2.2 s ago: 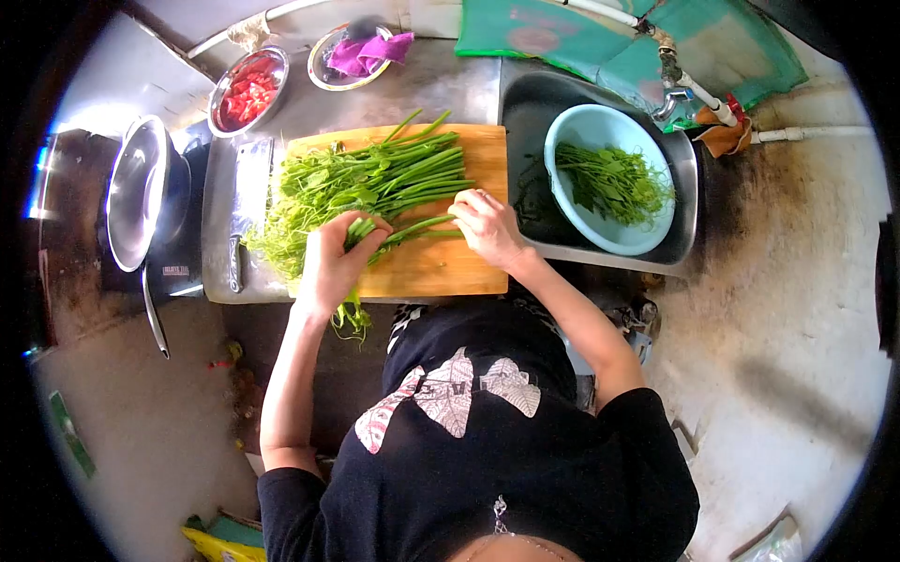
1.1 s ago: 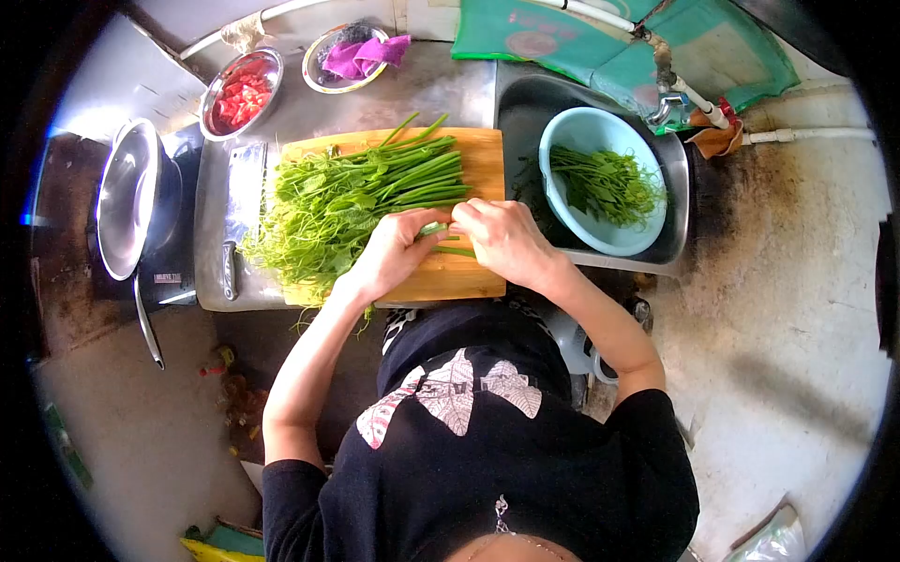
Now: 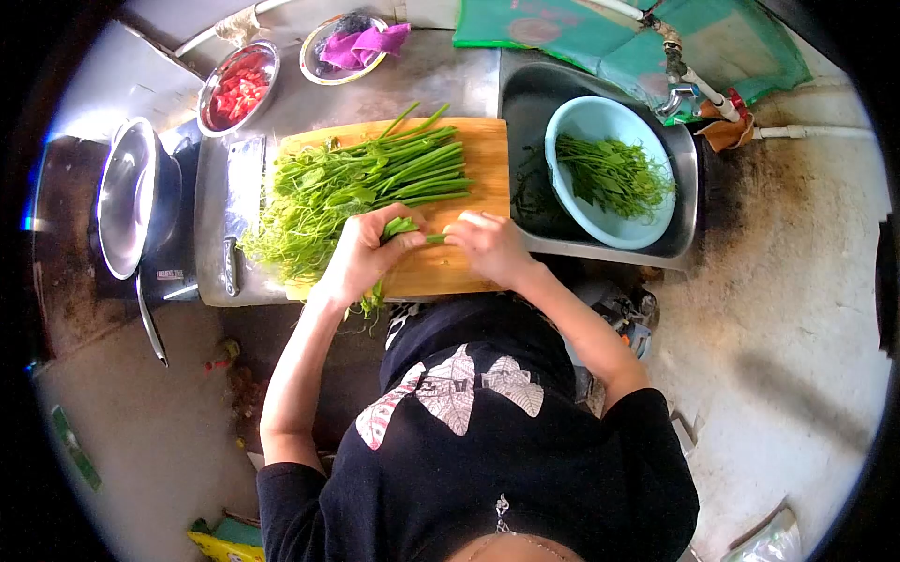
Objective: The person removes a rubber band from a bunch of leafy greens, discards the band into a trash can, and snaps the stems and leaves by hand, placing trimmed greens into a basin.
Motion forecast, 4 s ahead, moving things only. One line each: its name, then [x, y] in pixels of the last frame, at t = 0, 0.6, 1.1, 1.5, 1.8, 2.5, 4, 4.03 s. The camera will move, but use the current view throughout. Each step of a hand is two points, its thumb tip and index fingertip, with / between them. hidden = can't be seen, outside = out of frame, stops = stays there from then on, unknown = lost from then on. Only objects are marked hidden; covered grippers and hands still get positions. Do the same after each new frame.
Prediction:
left hand: [419, 238]/[423, 230] [424, 238]/[430, 221] [405, 244]/[411, 233] [413, 244]/[416, 229] [425, 241]/[435, 220] [422, 249]/[431, 234] [440, 229]/[431, 214] [439, 228]/[430, 212]
right hand: [446, 246]/[450, 234] [450, 237]/[448, 227] [565, 168]/[552, 174] [456, 234]/[464, 222] [459, 237]/[466, 229] [470, 229]/[464, 236] [470, 234]/[468, 217] [468, 233]/[469, 219]

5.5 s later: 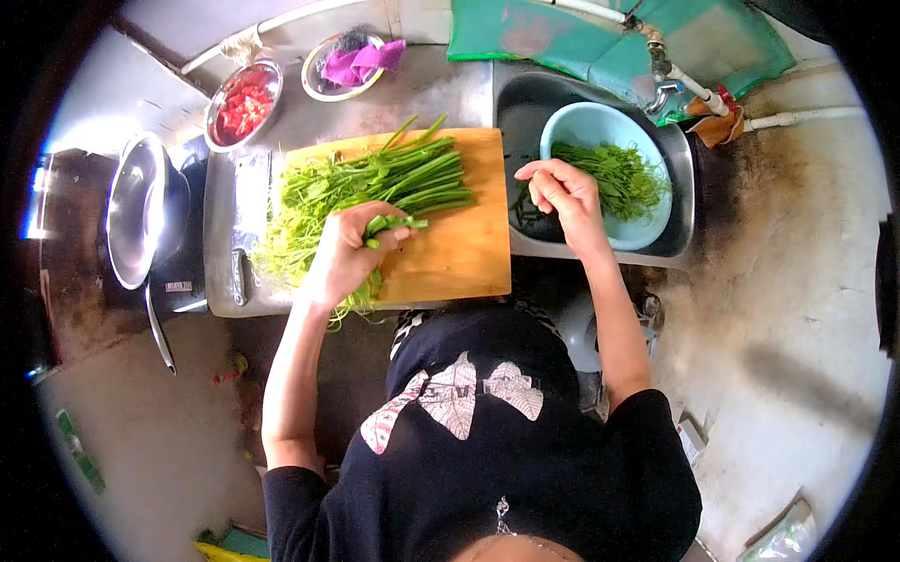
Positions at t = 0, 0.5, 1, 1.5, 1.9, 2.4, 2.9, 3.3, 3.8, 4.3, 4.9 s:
small bunch of leafy green stems: [377, 232] [361, 249] [397, 236] [405, 240] [397, 249] [360, 247] [311, 260] [381, 216] [394, 219] [395, 222] [378, 232]
left hand: [405, 236]/[403, 221] [389, 250]/[393, 228] [418, 240]/[414, 225] [428, 244]/[425, 231] [424, 255]/[427, 240] [391, 255]/[386, 234] [342, 259]/[332, 255] [396, 211]/[389, 207] [418, 224]/[414, 223] [410, 225]/[406, 217] [405, 234]/[398, 222]
right hand: [538, 174]/[523, 178] [457, 213]/[457, 204] [462, 233]/[461, 223] [455, 241]/[464, 235] [449, 253]/[450, 252] [522, 197]/[521, 191] [455, 207]/[459, 202] [462, 208]/[468, 204] [487, 202]/[483, 198] [459, 224]/[464, 223] [468, 213]/[468, 204]

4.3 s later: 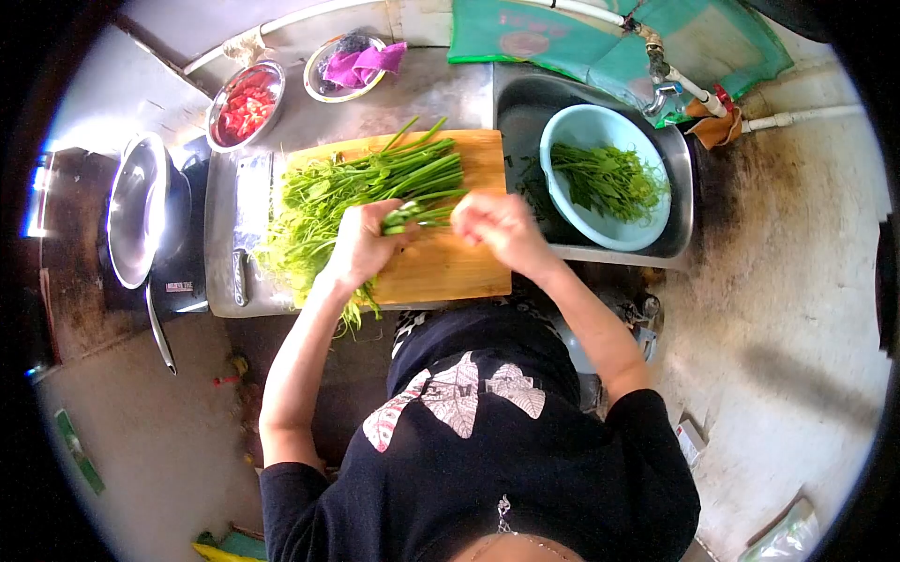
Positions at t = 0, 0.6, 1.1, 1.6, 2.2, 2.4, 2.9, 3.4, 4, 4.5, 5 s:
small bunch of leafy green stems: [397, 222] [380, 232] [393, 226] [389, 230] [400, 232] [370, 230] [375, 232] [400, 227] [382, 230] [384, 234] [408, 237]
left hand: [412, 225]/[407, 217] [407, 234]/[400, 222] [419, 230]/[412, 218] [412, 234]/[402, 228] [418, 237]/[407, 226] [396, 231]/[389, 220] [401, 234]/[395, 218] [421, 237]/[414, 224] [408, 234]/[400, 227] [413, 245]/[402, 219] [426, 243]/[417, 234]
right hand: [460, 224]/[465, 223] [469, 214]/[469, 205] [460, 225]/[463, 219] [444, 234]/[451, 242] [448, 237]/[456, 235] [527, 210]/[519, 210] [472, 241]/[475, 232] [465, 235]/[468, 231] [533, 194]/[520, 197] [477, 226]/[480, 221] [466, 248]/[472, 247]

